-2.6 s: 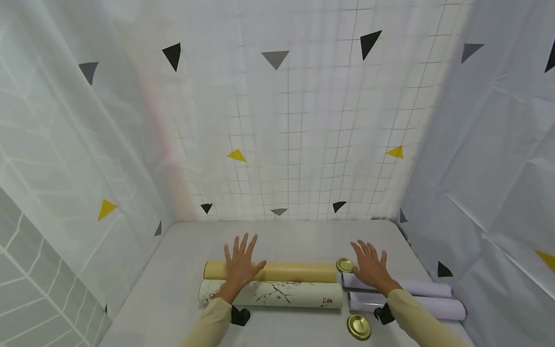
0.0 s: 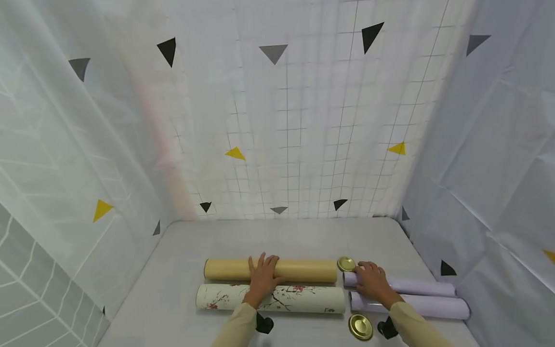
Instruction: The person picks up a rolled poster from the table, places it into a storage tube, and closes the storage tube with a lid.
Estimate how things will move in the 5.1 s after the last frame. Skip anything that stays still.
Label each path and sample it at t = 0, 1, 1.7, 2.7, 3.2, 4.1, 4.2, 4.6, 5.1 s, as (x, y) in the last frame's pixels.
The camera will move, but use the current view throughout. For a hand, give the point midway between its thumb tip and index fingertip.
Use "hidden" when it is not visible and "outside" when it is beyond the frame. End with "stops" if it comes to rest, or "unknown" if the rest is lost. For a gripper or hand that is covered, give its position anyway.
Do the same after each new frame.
rolled white poster: (400, 285) (394, 279) (388, 278) (380, 274) (377, 274) (361, 271) (357, 269) (345, 267) (341, 265)
right hand: (361, 280) (353, 270) (346, 269) (343, 266) (364, 271) (358, 269) (355, 268) (347, 267) (343, 264)

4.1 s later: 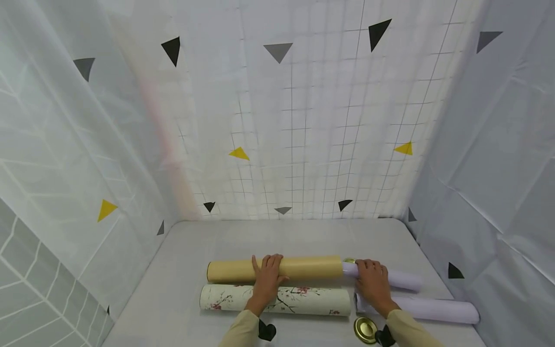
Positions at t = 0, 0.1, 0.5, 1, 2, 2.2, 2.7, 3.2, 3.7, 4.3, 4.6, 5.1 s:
rolled white poster: (367, 273) (363, 271) (351, 269) (346, 267) (348, 265) (348, 265) (348, 265) (346, 264) (346, 262) (344, 263) (343, 264) hidden
right hand: (364, 271) (361, 270) (352, 269) (348, 266) (372, 264) (373, 266) (369, 266) (356, 264) (354, 265) (348, 266) (346, 267) (337, 267)

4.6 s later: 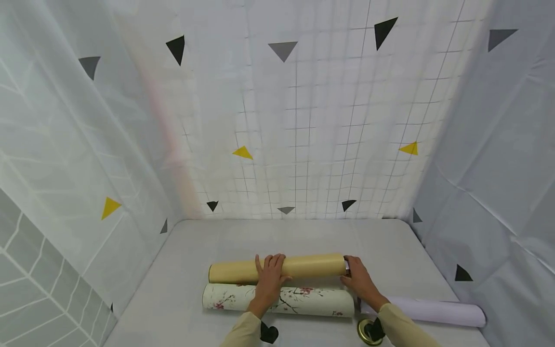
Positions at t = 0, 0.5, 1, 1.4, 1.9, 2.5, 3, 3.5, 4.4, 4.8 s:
right hand: (349, 268) (340, 268) (343, 263) (356, 268) (357, 276) (360, 273) (360, 274) (356, 276) (355, 270) (352, 264)

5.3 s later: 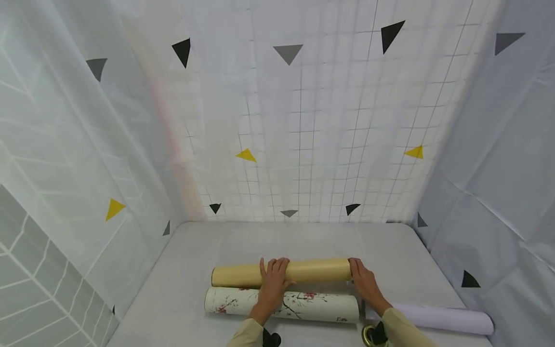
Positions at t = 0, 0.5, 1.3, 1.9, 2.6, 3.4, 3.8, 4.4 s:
right hand: (356, 261) (354, 259) (349, 257) (343, 258) (343, 258) (343, 257) (343, 260) (344, 264)

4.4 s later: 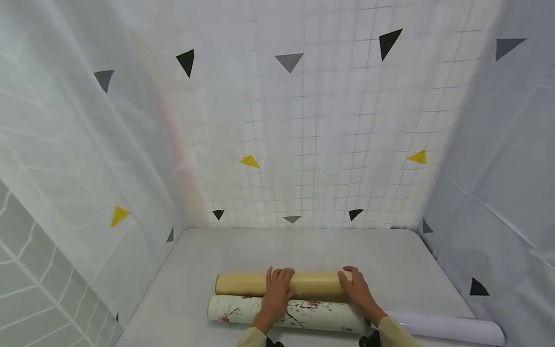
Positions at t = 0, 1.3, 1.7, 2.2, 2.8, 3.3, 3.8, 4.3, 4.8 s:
left hand: (304, 284) (303, 282) (303, 282) (305, 282) (319, 300) (321, 311) (322, 310) stops
right hand: (348, 271) (341, 275) (342, 274) (343, 273) (343, 272) (353, 266) (363, 276) (372, 309) (370, 302)

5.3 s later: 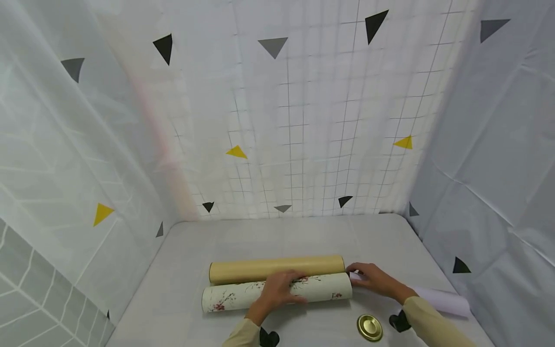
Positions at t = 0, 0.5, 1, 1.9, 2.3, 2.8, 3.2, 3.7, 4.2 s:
rolled white poster: (408, 293) (406, 293) (399, 293) (398, 293) (397, 294) (381, 291) (367, 286) (360, 285) (361, 286)
right hand: (351, 277) (349, 277) (350, 276) (367, 283) (372, 291) (366, 289) (359, 285) (352, 283) (360, 286)

